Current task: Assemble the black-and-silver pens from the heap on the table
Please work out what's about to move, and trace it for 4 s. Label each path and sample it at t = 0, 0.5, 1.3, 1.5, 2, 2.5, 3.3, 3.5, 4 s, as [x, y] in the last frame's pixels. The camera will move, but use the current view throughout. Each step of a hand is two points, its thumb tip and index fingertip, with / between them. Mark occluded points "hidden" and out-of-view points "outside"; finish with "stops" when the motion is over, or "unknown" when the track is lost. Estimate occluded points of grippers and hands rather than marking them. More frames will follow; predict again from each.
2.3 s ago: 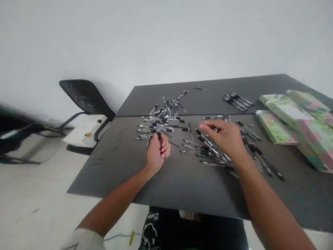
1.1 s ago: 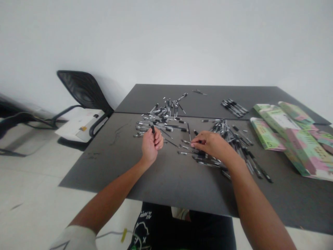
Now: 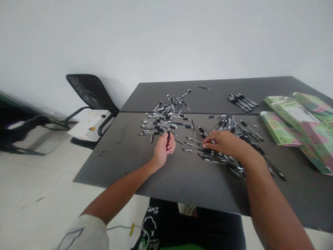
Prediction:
black-and-silver pen body: [169, 135] [165, 132] [163, 131] [162, 130] [162, 129] [165, 131] [200, 142] [202, 146] [201, 148]
silver cone pen tip: hidden hidden hidden hidden hidden hidden [221, 124] [222, 129] [214, 138]
left hand: [170, 131]/[170, 144] [165, 126]/[166, 138] [162, 124]/[164, 137] [162, 125]/[164, 136] [160, 123]/[164, 135] [164, 125]/[166, 137] [202, 139]/[198, 151] [201, 145]/[197, 156] [200, 149]/[199, 157]
right hand: [204, 144]/[203, 146] [205, 138]/[203, 138] [196, 134]/[194, 133] [184, 131]/[179, 130] [178, 128]/[176, 127] [185, 128]/[184, 129] [224, 123]/[220, 121] [224, 126]/[220, 126] [216, 135]/[211, 134]

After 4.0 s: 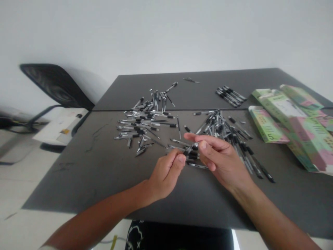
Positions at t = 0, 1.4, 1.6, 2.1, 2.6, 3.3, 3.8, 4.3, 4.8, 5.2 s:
black-and-silver pen body: [184, 155] [183, 155] [185, 157] [185, 158] [183, 157] [182, 156] [181, 157] [177, 150] [132, 118] [121, 114]
silver cone pen tip: [196, 145] [187, 148] [190, 151] [187, 152] [184, 150] [184, 150] [184, 149] [179, 142] [130, 110] [117, 106]
left hand: [182, 157]/[182, 166] [180, 158]/[182, 170] [181, 160]/[183, 172] [179, 161]/[183, 175] [178, 160]/[182, 173] [176, 158]/[181, 173] [176, 158]/[180, 173] [174, 152]/[178, 167] [131, 116]/[142, 123] [119, 109]/[130, 124]
right hand: [199, 143]/[193, 139] [188, 149]/[179, 146] [191, 151]/[179, 144] [190, 149]/[170, 148] [188, 151]/[174, 149] [183, 152]/[173, 149] [182, 152]/[174, 149] [196, 138]/[190, 131] [215, 121]/[216, 123] [206, 132]/[222, 147]

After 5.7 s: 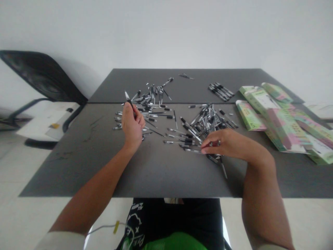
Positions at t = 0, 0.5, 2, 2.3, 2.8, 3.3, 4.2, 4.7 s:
black-and-silver pen body: [130, 103] [144, 109] [173, 132] [183, 139] stops
silver cone pen tip: [127, 96] [143, 102] [175, 126] [187, 134] [189, 136] [188, 136] [189, 136] hidden
clear pen cap with black clip: hidden hidden [192, 121] [194, 123] [194, 125] [195, 125] [197, 125] [191, 129]
left hand: [129, 98]/[137, 115] [143, 105]/[148, 120] [170, 130]/[171, 145] [180, 140]/[180, 152] [182, 143]/[184, 155] [181, 144]/[185, 155] [182, 143]/[185, 155] [181, 142]/[182, 152]
right hand: [202, 152]/[200, 151] [186, 146]/[186, 146] [194, 121]/[189, 118] [195, 119]/[190, 116] [197, 122]/[190, 120] [198, 123]/[193, 118] [199, 124]/[197, 116] [191, 131]/[187, 123]

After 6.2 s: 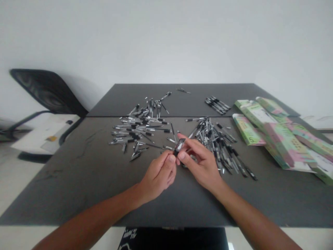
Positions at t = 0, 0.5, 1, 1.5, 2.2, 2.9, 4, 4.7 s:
black-and-silver pen body: [176, 152] [225, 114] [208, 103] [206, 104] hidden hidden hidden hidden
clear pen cap with black clip: [181, 144] [237, 97] hidden hidden hidden hidden hidden hidden
left hand: [174, 157]/[177, 167] [171, 153]/[183, 152] [177, 171]/[183, 160] [180, 172]/[184, 163] [179, 171]/[184, 167] [128, 121]/[131, 127] [131, 122]/[134, 126] [147, 128]/[151, 122]
right hand: [179, 154]/[176, 138] [231, 106]/[216, 111] [208, 106]/[210, 103] [208, 107]/[210, 104] [214, 108]/[217, 108] [159, 130]/[157, 130] [159, 128]/[161, 128] [154, 128]/[155, 127]

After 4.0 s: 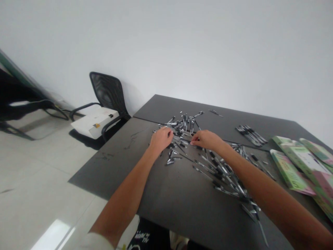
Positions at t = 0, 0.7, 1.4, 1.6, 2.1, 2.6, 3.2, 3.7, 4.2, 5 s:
clear pen barrel with black grip: hidden hidden [169, 126] [170, 126] [170, 127] [189, 136] [210, 161] [216, 172] stops
thin black ink refill: hidden hidden hidden hidden hidden [225, 140] [278, 155] [303, 176] stops
left hand: [171, 132]/[171, 135] [187, 141]/[190, 137] [174, 128]/[173, 128] [174, 129]/[173, 129] [176, 129]/[175, 130] [190, 137]/[190, 137] [211, 164]/[208, 164] [216, 173]/[213, 173] [218, 175]/[215, 174] [215, 174]/[215, 175]
right hand: [192, 143]/[192, 143] [191, 143]/[191, 142] [195, 146]/[194, 146] [195, 147]/[195, 146] [196, 147]/[195, 148] [220, 139]/[217, 129] [278, 157]/[269, 149] [321, 174]/[287, 176] [324, 172]/[289, 174] [322, 172]/[289, 174]

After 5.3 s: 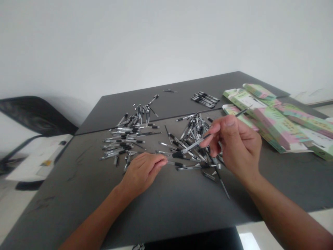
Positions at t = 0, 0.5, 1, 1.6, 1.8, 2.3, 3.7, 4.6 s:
clear pen barrel with black grip: [166, 159] [167, 160] [167, 160] [164, 159] [163, 158] [136, 142] [129, 138] [100, 128]
thin black ink refill: [216, 130] [217, 129] [215, 128] [183, 141] [170, 150] [138, 131] [123, 129] [93, 116]
left hand: [164, 162]/[166, 161] [164, 163]/[166, 161] [165, 163]/[166, 161] [164, 162]/[165, 160] [162, 161]/[165, 159] [138, 140]/[142, 138] [130, 139]/[133, 138] [101, 133]/[116, 142]
right hand: [227, 117]/[208, 132] [226, 117]/[207, 133] [224, 115]/[207, 132] [191, 136]/[182, 129] [209, 121]/[192, 114] [204, 114]/[201, 115] [178, 144]/[178, 146] [171, 145]/[171, 145]

